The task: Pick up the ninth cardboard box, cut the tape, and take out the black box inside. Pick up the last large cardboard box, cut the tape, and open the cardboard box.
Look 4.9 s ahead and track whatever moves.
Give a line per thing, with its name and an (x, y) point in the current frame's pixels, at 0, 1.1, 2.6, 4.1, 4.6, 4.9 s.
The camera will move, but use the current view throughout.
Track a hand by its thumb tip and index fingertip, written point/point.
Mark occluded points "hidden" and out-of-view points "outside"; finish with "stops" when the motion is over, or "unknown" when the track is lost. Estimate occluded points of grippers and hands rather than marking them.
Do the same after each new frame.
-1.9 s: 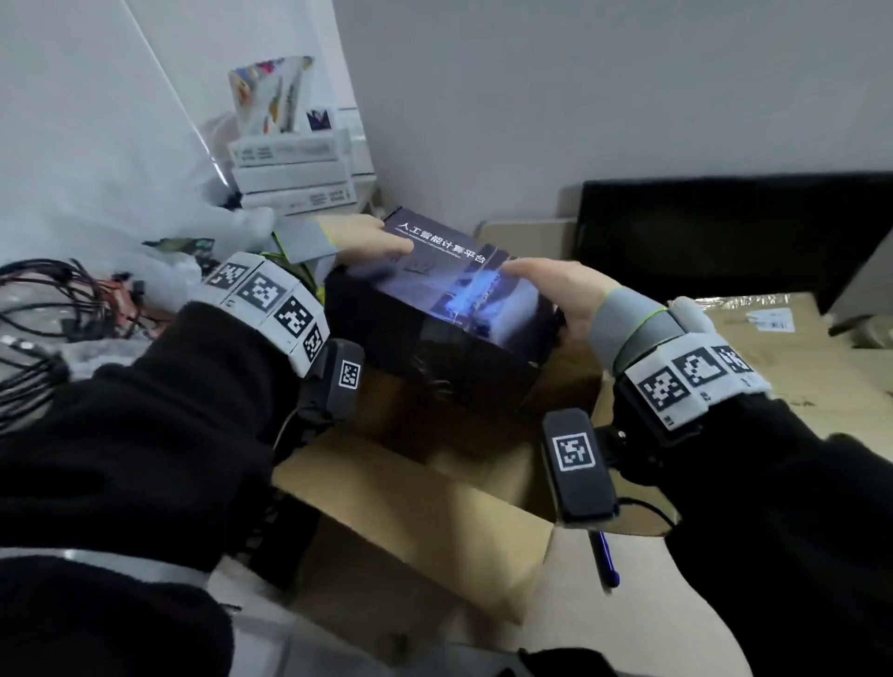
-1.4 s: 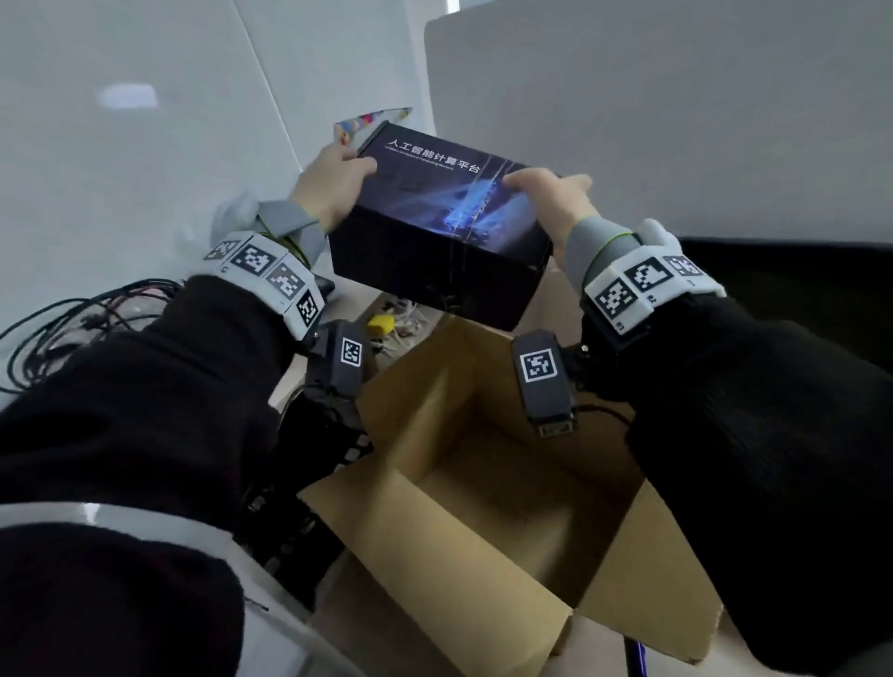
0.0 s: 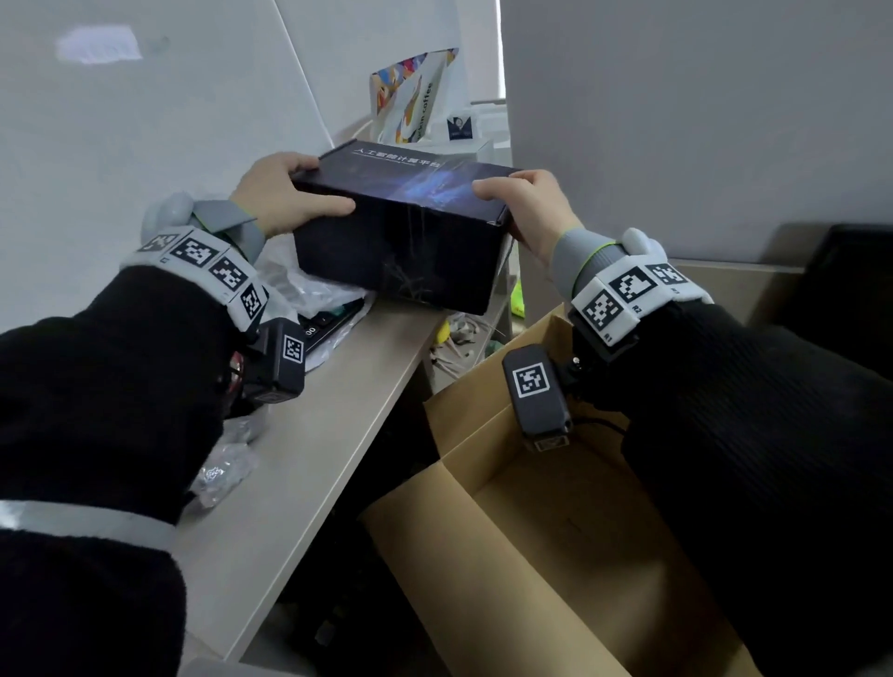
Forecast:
black product box: (402, 226) (376, 222) (447, 265) stops
brown PICO cardboard box: (558, 523) (558, 523) (558, 523) (581, 474) (624, 442) (665, 440)
left hand: (353, 200)/(317, 165) (276, 202)/(274, 168) (665, 608)/(656, 565) outside (793, 586)/(770, 566) outside/(753, 506)
right hand: (467, 186)/(494, 195) (427, 216)/(472, 172) outside outside outside/(888, 581) outside

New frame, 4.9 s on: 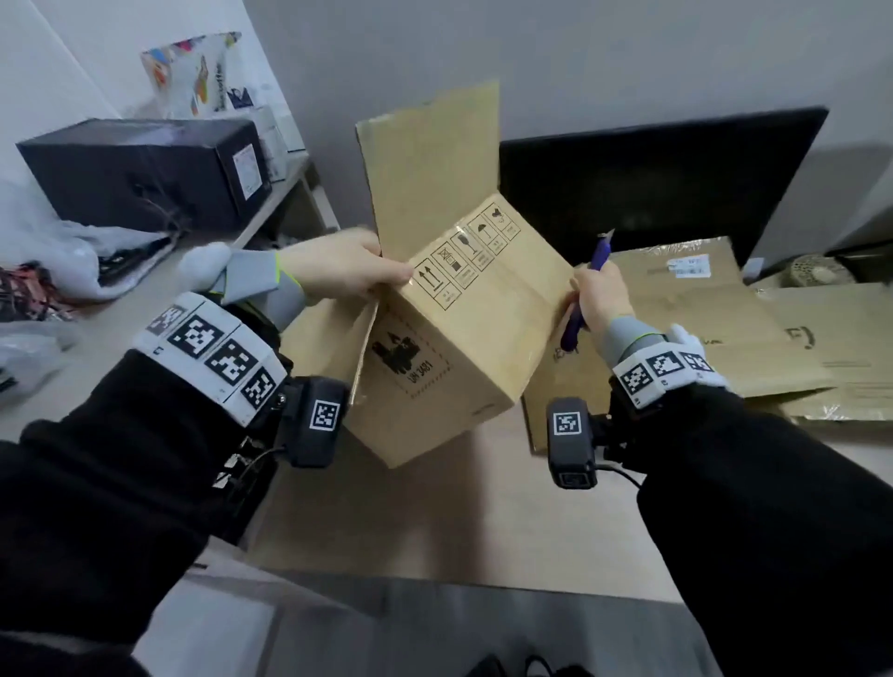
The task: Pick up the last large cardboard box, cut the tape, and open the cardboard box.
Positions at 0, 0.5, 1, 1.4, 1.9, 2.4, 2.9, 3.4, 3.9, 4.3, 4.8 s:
brown PICO cardboard box: (440, 314) (424, 339) (408, 338) (425, 328) (418, 317) (423, 316) (429, 318) (431, 323) (434, 325) (434, 322) (424, 332)
blue utility knife: (586, 290) (541, 282) (520, 268) (550, 230) (512, 216) (514, 229) (510, 244) (492, 254) (491, 289) (502, 312) (545, 295)
left hand: (424, 274)/(400, 288) (366, 302)/(359, 329) (428, 242)/(426, 248) (470, 249)/(455, 218) (477, 242)/(466, 218) (485, 237)/(468, 219) (480, 233)/(469, 216) (480, 233)/(468, 218) (481, 239)/(468, 229) (481, 238)/(466, 228) (490, 253)/(461, 230)
right hand: (579, 281)/(576, 278) (526, 264)/(520, 259) (506, 256)/(496, 251) (534, 224)/(529, 231) (506, 205)/(502, 222) (510, 218)/(502, 233) (502, 237)/(503, 256) (500, 247)/(496, 261) (509, 276)/(500, 285) (500, 302)/(499, 316) (549, 260)/(535, 259)

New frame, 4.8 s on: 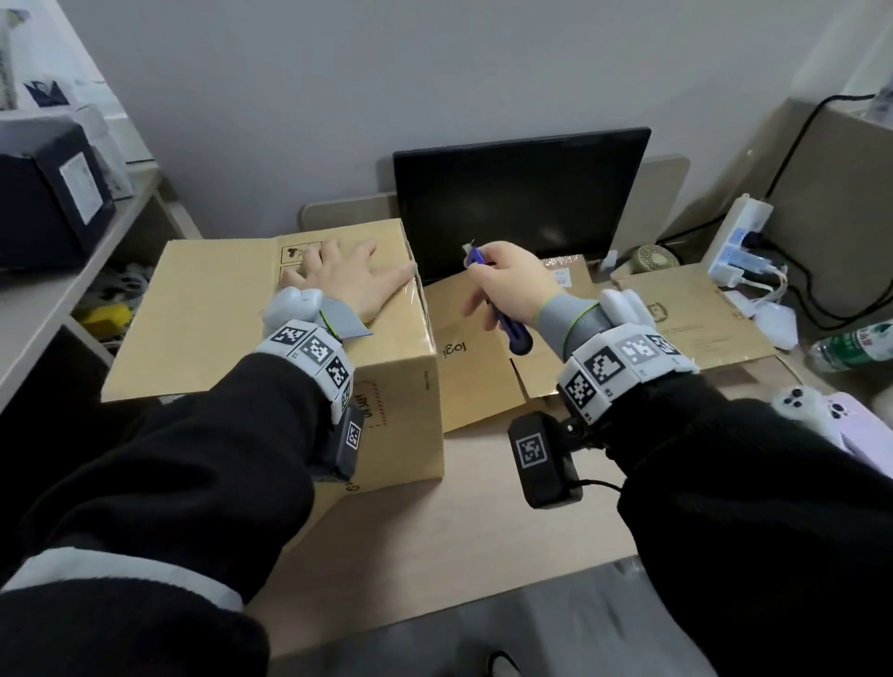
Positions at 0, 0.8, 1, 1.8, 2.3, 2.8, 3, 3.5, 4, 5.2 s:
brown PICO cardboard box: (349, 356) (331, 380) (332, 381) (308, 346) (365, 359) (364, 376) (377, 375) stops
blue utility knife: (498, 300) (445, 446) (441, 453) (450, 407) (516, 311) (489, 313) (494, 316) (480, 315) (479, 308) (495, 323)
left hand: (414, 264)/(374, 243) (419, 320)/(357, 267) (418, 329)/(354, 266) (293, 255)/(299, 179) (229, 310)/(232, 298) (384, 283)/(352, 259) (429, 276)/(409, 244) stops
right hand: (480, 266)/(464, 267) (433, 438)/(430, 438) (430, 436)/(424, 441) (430, 373)/(433, 378) (488, 271)/(486, 279) (458, 279)/(452, 286) (460, 281)/(451, 288) (455, 277)/(443, 269) (452, 272)/(436, 283) (459, 295)/(440, 291)

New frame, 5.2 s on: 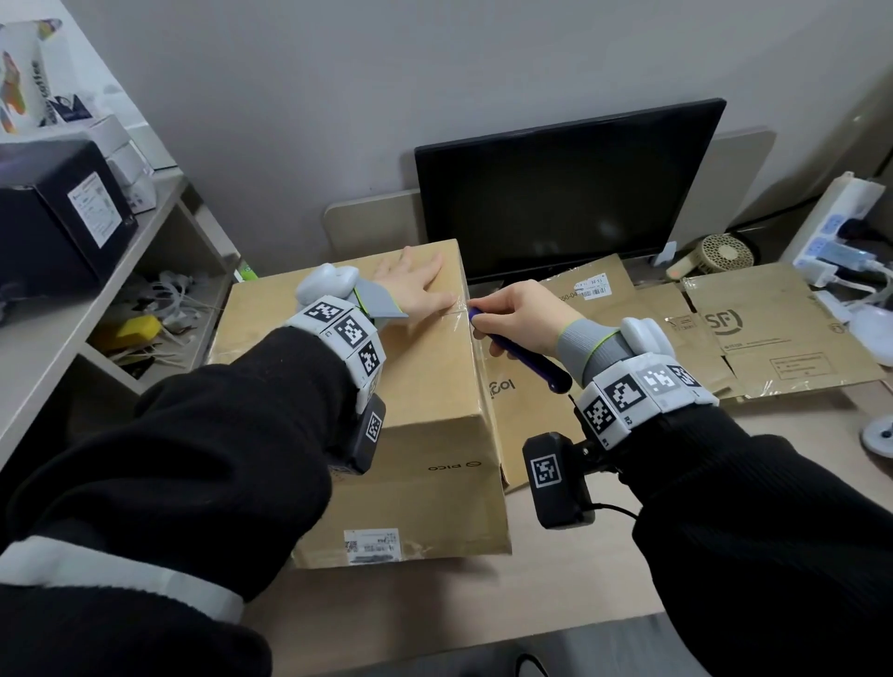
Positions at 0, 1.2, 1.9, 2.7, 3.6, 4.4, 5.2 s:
brown PICO cardboard box: (398, 402) (369, 420) (346, 439) (364, 431) (361, 435) (372, 424) (370, 437)
blue utility knife: (520, 352) (355, 293) (209, 383) (211, 385) (318, 352) (414, 326) (344, 345)
left hand: (452, 297)/(437, 255) (276, 352)/(228, 325) (230, 416)/(201, 420) (246, 404)/(191, 407) (246, 395)/(184, 393) (364, 367)/(335, 320) (355, 384)/(309, 332)
right hand: (479, 320)/(459, 314) (348, 302)/(334, 293) (213, 387)/(202, 388) (226, 372)/(230, 381) (328, 349)/(328, 353) (417, 322)/(417, 328) (352, 346)/(347, 347)

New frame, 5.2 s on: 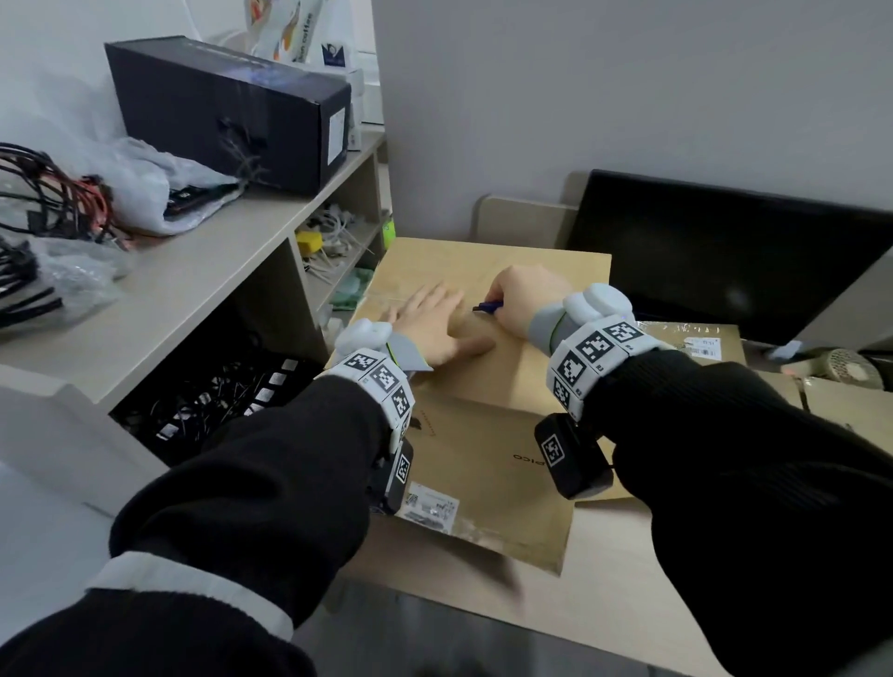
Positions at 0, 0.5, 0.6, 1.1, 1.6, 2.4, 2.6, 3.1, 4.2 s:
brown PICO cardboard box: (481, 391) (486, 387) (484, 388) (499, 381) (496, 379) (503, 380) (505, 379) (491, 383) (493, 334)
blue utility knife: (491, 306) (539, 310) (549, 310) (620, 313) (633, 309) (629, 313) (634, 315) (608, 279) (641, 284)
left hand: (492, 340)/(461, 287) (494, 340)/(467, 284) (496, 336)/(467, 283) (517, 330)/(475, 286) (517, 334)/(529, 306) (522, 336)/(546, 310) (531, 336)/(546, 312) (566, 362)/(528, 315) (613, 240)/(567, 171)
right hand: (499, 308)/(491, 310) (548, 310)/(540, 311) (557, 311)/(550, 312) (625, 315)/(616, 315) (640, 313)/(625, 314) (635, 315)/(622, 314) (644, 317)/(625, 316) (606, 299)/(612, 302) (596, 280)/(615, 316)

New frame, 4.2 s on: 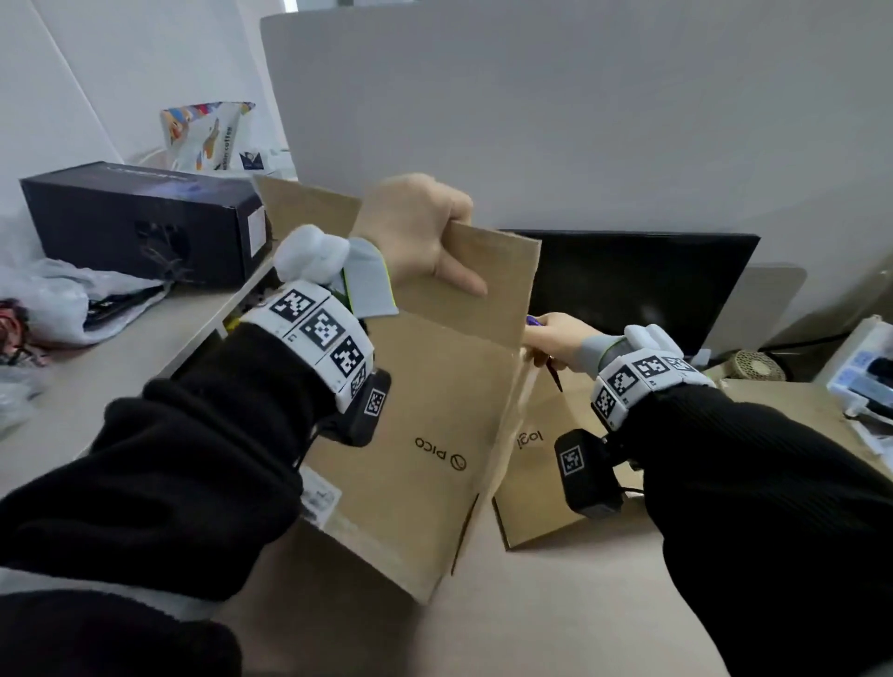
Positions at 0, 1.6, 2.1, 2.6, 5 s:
brown PICO cardboard box: (412, 391) (445, 451) (459, 444) (436, 452) (520, 468)
blue utility knife: (537, 325) hidden hidden (566, 332) (631, 336)
left hand: (490, 296)/(442, 246) (520, 316)/(487, 293) (541, 312)/(506, 281) (530, 305)/(495, 279) unknown

